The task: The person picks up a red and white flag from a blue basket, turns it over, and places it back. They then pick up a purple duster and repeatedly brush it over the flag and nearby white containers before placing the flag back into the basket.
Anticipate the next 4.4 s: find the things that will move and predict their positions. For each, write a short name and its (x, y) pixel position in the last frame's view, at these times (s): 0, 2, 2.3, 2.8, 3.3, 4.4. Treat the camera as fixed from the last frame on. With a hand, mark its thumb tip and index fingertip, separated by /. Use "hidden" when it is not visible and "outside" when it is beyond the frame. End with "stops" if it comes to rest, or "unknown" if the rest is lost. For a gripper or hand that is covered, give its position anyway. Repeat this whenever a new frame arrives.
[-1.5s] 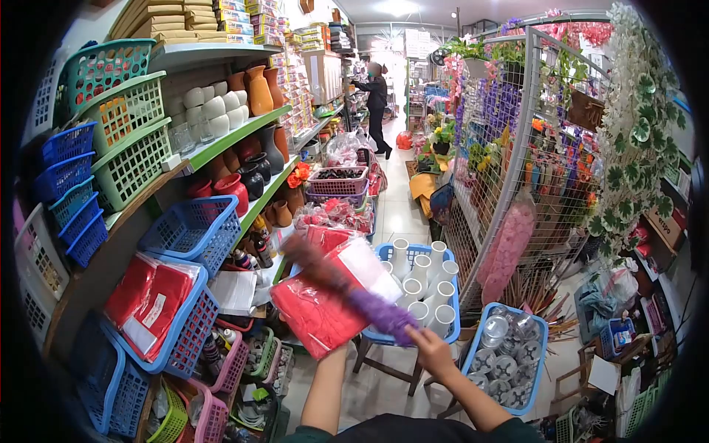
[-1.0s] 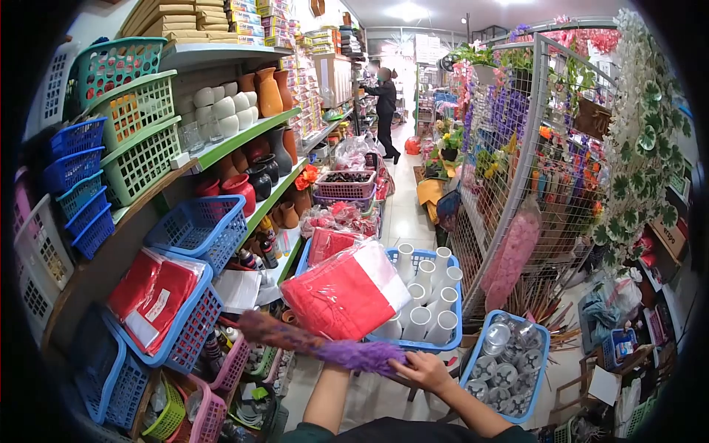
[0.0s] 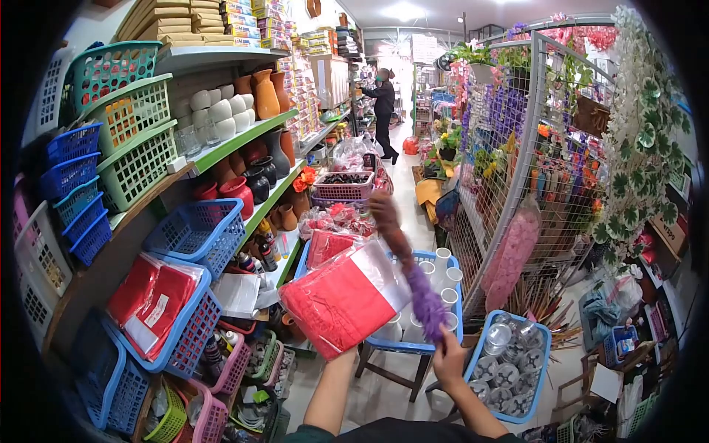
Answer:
red and white flag in plastic: hidden (334, 290) (271, 290) (174, 304) (160, 313) (181, 321)
right hand: (438, 345)/(438, 327) (376, 282)/(376, 263) (302, 265)/(299, 245) (185, 274)/(182, 258) (166, 283)/(161, 271) (166, 307)/(159, 291)

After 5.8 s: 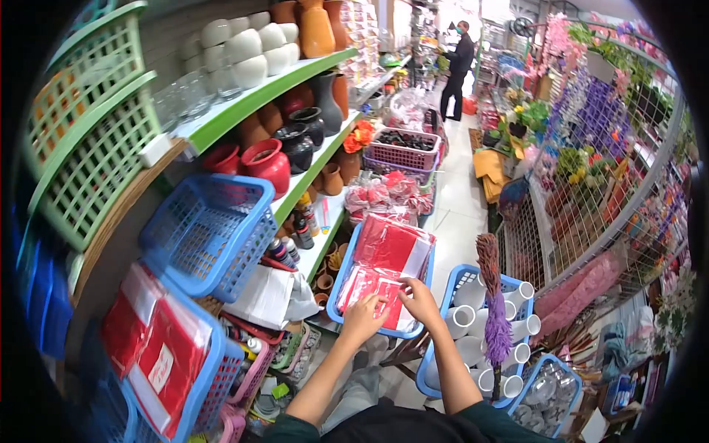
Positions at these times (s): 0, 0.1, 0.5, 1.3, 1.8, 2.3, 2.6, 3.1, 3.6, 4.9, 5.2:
purple and brown duster: (495, 307) (495, 307) (495, 307) (495, 307) (495, 307) (495, 307) (498, 307) (497, 308) (495, 310) (345, 437) (493, 386)
red and white flag in plastic: (393, 247) (393, 247) (393, 241) (395, 247) (383, 225) (399, 318) (409, 338) (408, 338) (420, 329) (378, 307) (369, 315)
left hand: (387, 310)/(384, 302) (390, 296)/(386, 290) (380, 256)/(377, 250) (376, 242)/(378, 236) (346, 218)/(352, 208) (357, 324)/(370, 300) (372, 347)/(383, 320) (369, 348)/(376, 319) (388, 331)/(388, 302) (347, 321)/(331, 302) (348, 320)/(336, 298)
right hand: (399, 292)/(399, 280) (401, 280)/(402, 268) (413, 262)/(415, 255) (415, 265)/(430, 257) (424, 245)/(427, 235) (469, 323)/(468, 310) (493, 354)/(502, 343) (491, 357)/(507, 343) (494, 387)/(511, 369) (436, 419)/(427, 411) (471, 395)/(484, 376)

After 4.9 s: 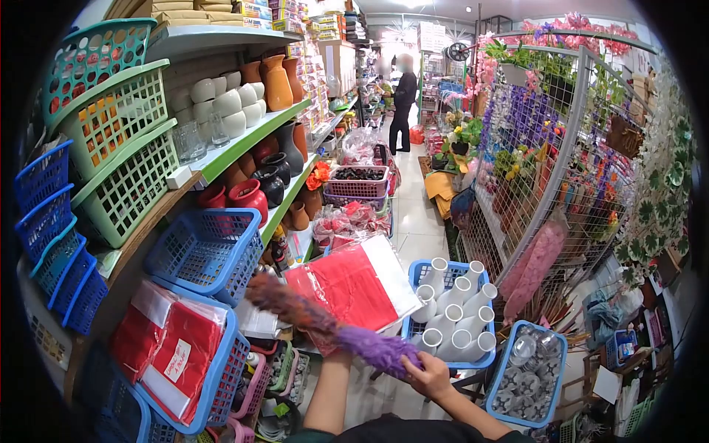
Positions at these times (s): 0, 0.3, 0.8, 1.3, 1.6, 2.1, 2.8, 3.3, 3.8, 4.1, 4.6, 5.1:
purple and brown duster: (341, 336) (428, 277) (415, 289) (390, 324) (476, 276) (504, 277) (504, 277) (504, 277) (466, 283) (465, 269) (405, 319) (388, 354)
red and white flag in plastic: (352, 291) (346, 296) (346, 301) (365, 301) (386, 301) (425, 299) (476, 294) (416, 313) (393, 311) (390, 311) (395, 303) (401, 301)
left hand: (330, 304)/(315, 292) (330, 298)/(318, 285) (324, 302)/(325, 285) (331, 309)/(345, 291) unknown
right hand: (420, 365)/(407, 352) (444, 343)/(448, 321) (441, 352)/(439, 333) (435, 360)/(426, 346) (464, 321)/(471, 302) (471, 309)/(473, 303) (516, 307)/(503, 291) (402, 357)/(396, 332) (463, 317)/(473, 302) (470, 320)/(476, 300) (449, 364)/(440, 349) (454, 375)/(439, 362)

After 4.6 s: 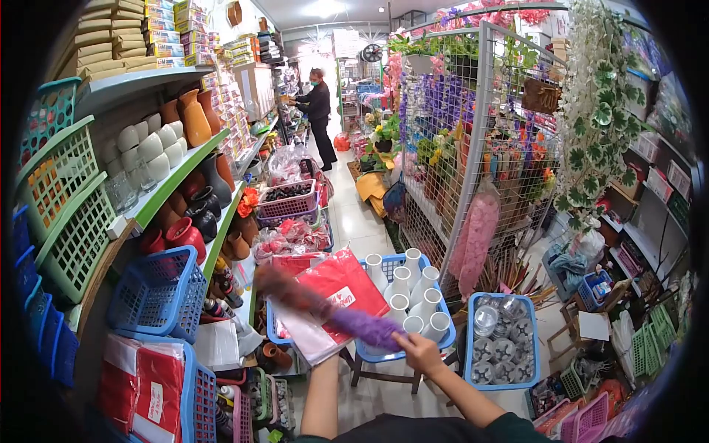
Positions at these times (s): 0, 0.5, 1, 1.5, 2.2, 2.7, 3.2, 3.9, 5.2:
purple and brown duster: (332, 316) (320, 352) (334, 318) (398, 277) (393, 266) (397, 274) stops
red and white flag in plastic: (330, 305) (335, 302) (333, 306) (331, 308) (332, 310) (336, 308) (349, 300) (227, 339) (156, 397)
left hand: (296, 309)/(312, 292) (304, 311)/(321, 295) (302, 314)/(319, 299) (304, 307)/(322, 292) (303, 318)/(323, 304) (308, 317)/(328, 303) unknown
right hand: (405, 351)/(388, 339) (410, 361)/(389, 352) (415, 352)/(403, 339) (430, 344)/(430, 324) (417, 315)/(419, 298) (416, 304)/(423, 292) (400, 298)/(399, 285) (256, 315)/(249, 301) (229, 349)/(219, 339)

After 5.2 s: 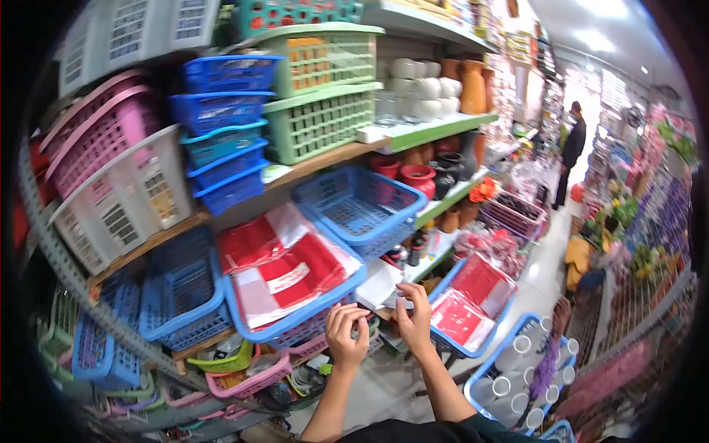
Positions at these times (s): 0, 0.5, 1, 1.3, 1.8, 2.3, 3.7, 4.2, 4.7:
purple and brown duster: (552, 352) (552, 352) (552, 352) (552, 352) (552, 352) (552, 352) (552, 350) (493, 330) (537, 347)
red and white flag in plastic: (484, 285) (484, 285) (484, 285) (486, 280) (486, 280) (490, 269) hidden (482, 337) (481, 322)
left hand: (363, 318)/(365, 315) (466, 317)/(467, 313) (476, 285)/(476, 280) (466, 278)/(466, 265) (466, 282)/(466, 266) (469, 259)/(470, 258) unknown
right hand: (400, 301)/(400, 288) (488, 317)/(492, 309) (491, 293)/(496, 290) (497, 300)/(510, 294) (494, 296)/(511, 290) (514, 277)/(519, 275) (531, 392)/(548, 384) (499, 403)/(511, 389) (508, 414)/(522, 403)

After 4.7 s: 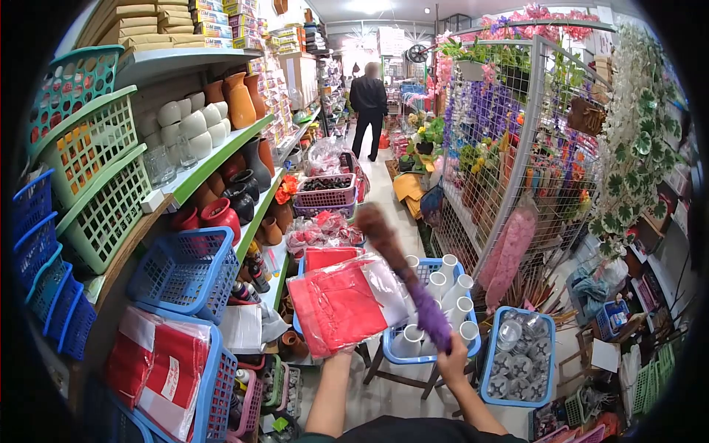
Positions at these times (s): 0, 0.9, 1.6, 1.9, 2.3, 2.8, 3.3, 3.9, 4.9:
purple and brown duster: (413, 286) (380, 313) (419, 285) (339, 344) (429, 272) (433, 278) (433, 278) (433, 278) (367, 281)
red and white flag in plastic: (348, 302) (333, 308) hidden hidden hidden (363, 307) (419, 290) (383, 312) (361, 315)
left hand: (360, 324)/(350, 306) (339, 328)/(337, 309) unknown
right hand: (440, 348)/(442, 333) (428, 353)/(423, 339) (437, 351)/(440, 335) (414, 360)/(406, 348) (445, 316)/(447, 303) (438, 309)/(436, 301) (470, 297)/(448, 285) (375, 344)/(369, 323) (414, 339)/(413, 318)

